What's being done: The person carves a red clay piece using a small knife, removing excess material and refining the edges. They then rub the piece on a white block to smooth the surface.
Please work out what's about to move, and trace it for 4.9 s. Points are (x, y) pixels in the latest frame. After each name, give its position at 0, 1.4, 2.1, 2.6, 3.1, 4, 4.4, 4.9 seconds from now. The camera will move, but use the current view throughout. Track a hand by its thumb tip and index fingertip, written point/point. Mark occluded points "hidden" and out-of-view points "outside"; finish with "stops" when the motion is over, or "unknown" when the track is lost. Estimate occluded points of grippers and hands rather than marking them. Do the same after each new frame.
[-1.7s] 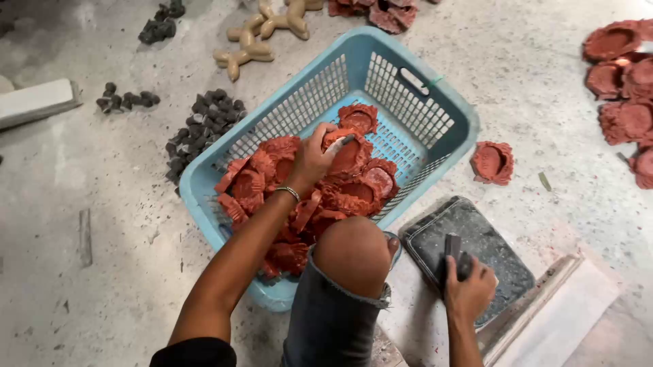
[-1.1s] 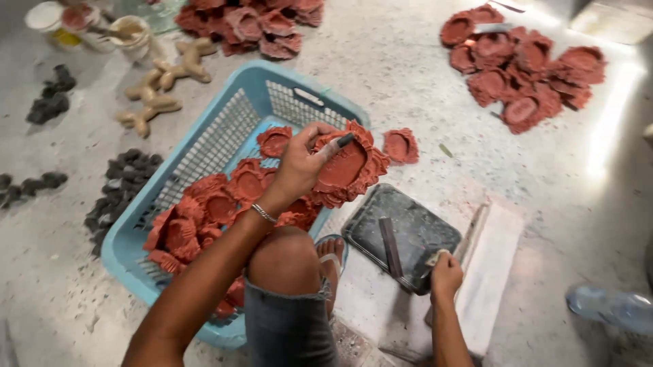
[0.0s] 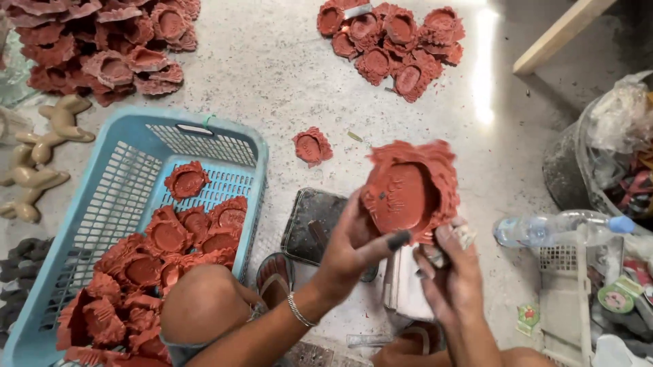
red carved clay dish: (411, 192) (377, 212) (359, 213) (346, 211) (356, 218) (359, 223) (362, 227) (376, 242)
small knife with white wrapped handle: (449, 248) (444, 267) (472, 313) (460, 321) (430, 298) (483, 328) (465, 305) (487, 285)
left hand: (405, 240)/(394, 182) (369, 216)/(356, 203) (348, 218)/(333, 203) (336, 216)/(322, 204) (344, 222)/(331, 205) (340, 221)/(335, 206) (342, 222)/(342, 215) (361, 232)/(366, 225)
right hand: (438, 232)/(446, 232) (439, 265)/(435, 244) (474, 329)/(495, 303) (462, 327)/(460, 309) (426, 317)/(447, 290) (483, 309)/(452, 316) (460, 325)/(473, 292) (485, 304)/(502, 280)

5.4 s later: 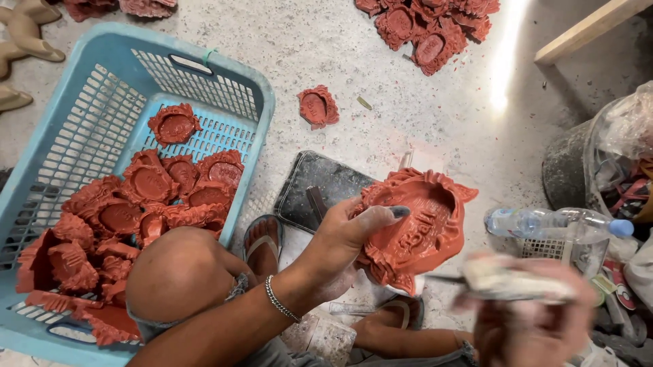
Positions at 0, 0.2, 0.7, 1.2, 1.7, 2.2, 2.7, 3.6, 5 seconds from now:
red carved clay dish: (413, 227) (414, 229) (417, 236) (417, 237) (401, 207) (413, 229) (406, 231) (411, 249) (413, 269)
small knife with white wrapped handle: (505, 282) (518, 283) (493, 280) (491, 282) (601, 271) (558, 281) (540, 299) (579, 275) (572, 276)
left hand: (395, 212)/(399, 207) (392, 211)/(400, 209) (400, 219)/(405, 214) (402, 218)/(402, 218) (390, 209)/(376, 182) (400, 233)/(381, 208) (397, 220)/(388, 202) (401, 230)/(404, 215) (401, 249)/(413, 249)
right hand: (540, 308)/(551, 279) (548, 308)/(567, 283) (533, 287)/(524, 264) (526, 294)/(528, 267) (612, 283)/(625, 258) (546, 293)/(588, 286) (501, 300)/(549, 294) (585, 296)/(640, 287) (612, 304)/(640, 282)

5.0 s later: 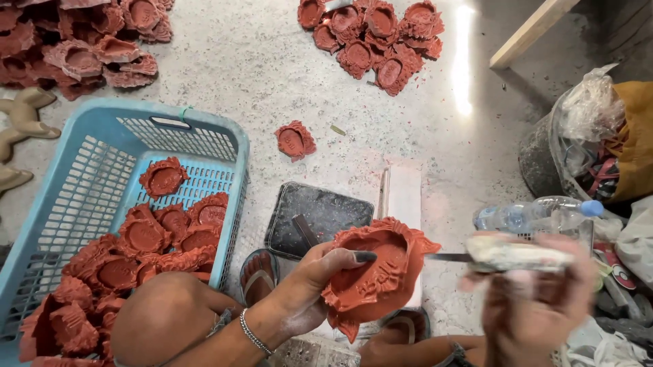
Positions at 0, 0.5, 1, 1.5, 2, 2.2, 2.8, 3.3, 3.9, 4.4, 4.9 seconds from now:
red carved clay dish: (375, 275) (376, 251) (380, 269) (386, 272) (388, 278) (392, 285) (397, 323) (392, 324) (389, 311) (391, 306) (392, 312)
small knife with white wrapped handle: (505, 256) (566, 256) (529, 258) (526, 255) (524, 255) (528, 256) (491, 255) (481, 265) (497, 262) (506, 260) (476, 268)
left hand: (361, 257)/(374, 257) (366, 277)/(345, 237) (361, 288)/(355, 243) (366, 291)/(358, 249) (374, 300)/(362, 251) (378, 304)/(365, 257) (377, 338)/(378, 290) (371, 339)/(373, 291) (372, 332)/(366, 284) (374, 331)/(371, 281) (372, 332)/(378, 290)
right hand: (535, 274)/(563, 251) (574, 277)/(598, 246) (547, 279)/(560, 240) (537, 274)/(544, 244) (527, 258)/(551, 234) (525, 260)/(547, 234) (520, 250)/(507, 218) (497, 263)/(487, 230) (522, 260)/(519, 239) (525, 264)/(528, 239) (487, 276)/(497, 245)

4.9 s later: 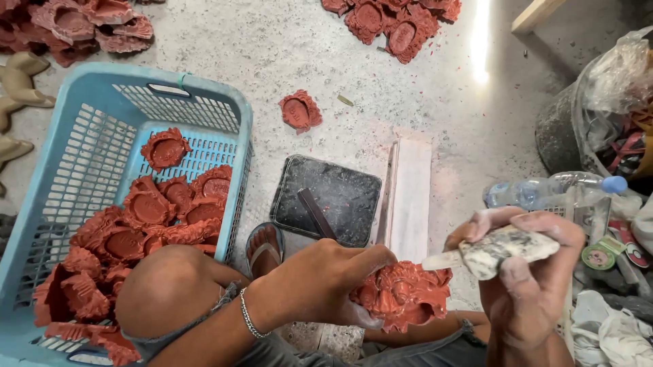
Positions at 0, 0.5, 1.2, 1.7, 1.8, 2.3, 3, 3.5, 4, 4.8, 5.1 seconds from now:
red carved clay dish: (402, 294) (401, 296) (403, 300) (401, 320) (400, 321) (401, 328) (403, 328) (401, 326) (405, 332) (401, 304) (385, 280)
small knife with white wrapped handle: (498, 252) (483, 251) (530, 254) (526, 237) (525, 237) (497, 248) (506, 244) (498, 250) (478, 246) (516, 234) (447, 262)
left hand: (380, 313)/(388, 270) (376, 313)/(386, 271) (381, 322)/(388, 267) (377, 341)/(389, 284) (372, 341)/(388, 286) (375, 345)/(390, 293) (376, 348)/(393, 295) (376, 342)/(392, 293) (380, 356)/(407, 301) (371, 325)/(392, 274) (363, 312)/(391, 224)
right hand: (510, 260)/(522, 228) (504, 257)/(513, 222) (556, 259)/(566, 227) (558, 237)/(539, 199) (558, 233)/(536, 194) (522, 242)/(499, 197) (529, 237)/(519, 197) (517, 250)/(511, 211) (500, 234)/(474, 201) (491, 231)/(504, 212) (417, 280)/(410, 242)

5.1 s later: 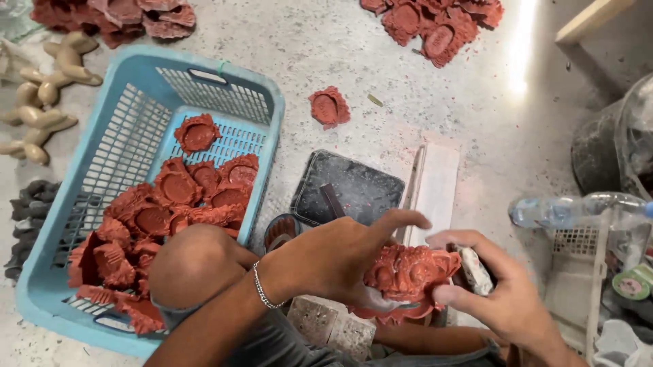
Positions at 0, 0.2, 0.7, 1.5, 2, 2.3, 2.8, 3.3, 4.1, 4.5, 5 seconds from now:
red carved clay dish: (408, 280) (410, 261) (434, 206) (403, 225) (404, 228) (415, 247) (420, 270) (421, 275) (421, 268) (421, 265) (416, 258)
small knife with white wrapped handle: (473, 269) (485, 258) (494, 247) (503, 239) (562, 228) (574, 236) (573, 239) (557, 239) (574, 245) (559, 244) (552, 236)
left hand: (383, 309)/(420, 225) (403, 283)/(405, 172) (411, 232)/(399, 181) (400, 218)/(399, 201) (399, 220)/(398, 201) (404, 240)/(407, 214) (409, 265)/(416, 237) (417, 268)/(420, 249) (411, 264)/(417, 244) (411, 259)/(416, 243) (408, 250)/(413, 223)
right hand: (440, 285)/(435, 245) (446, 263)/(448, 241) (474, 243)/(492, 224) (485, 255)/(485, 203) (568, 237)/(578, 216) (591, 246)/(588, 205) (593, 253)/(605, 200) (582, 249)/(580, 191) (594, 258)/(603, 211) (577, 255)/(584, 211) (570, 246)/(582, 206)

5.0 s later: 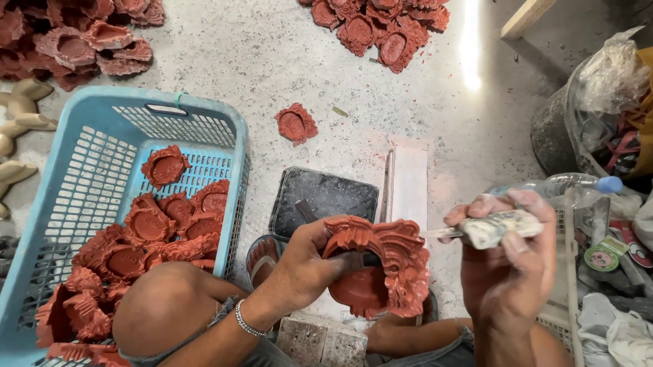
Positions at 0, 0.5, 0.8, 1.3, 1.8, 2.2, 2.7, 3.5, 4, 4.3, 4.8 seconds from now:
red carved clay dish: (377, 266) (376, 266) (374, 266) (378, 272) (379, 278) (381, 278) (380, 279) (384, 275) (379, 279) (383, 300) (385, 310)
small knife with white wrapped handle: (493, 229) (498, 236) (494, 236) (499, 231) (487, 230) (496, 223) (492, 225) (473, 236) (450, 237) (455, 237) (436, 243)
left hand: (367, 260)/(372, 232) (364, 262)/(371, 234) (365, 259)/(370, 233) (371, 264)/(375, 240) (372, 267)/(380, 247) (377, 271)/(383, 249) (375, 270)/(383, 250) (378, 275)/(380, 258) (345, 281)/(375, 262) (372, 295)/(388, 281) (373, 307)/(380, 294)
right hand: (508, 238)/(515, 198) (514, 246)/(520, 204) (505, 246)/(511, 204) (512, 239)/(516, 189) (500, 234)/(494, 183) (507, 229)/(504, 177) (499, 231)/(496, 180) (489, 245)/(485, 212) (464, 240)/(461, 208) (475, 243)/(456, 188) (449, 243)/(429, 188)

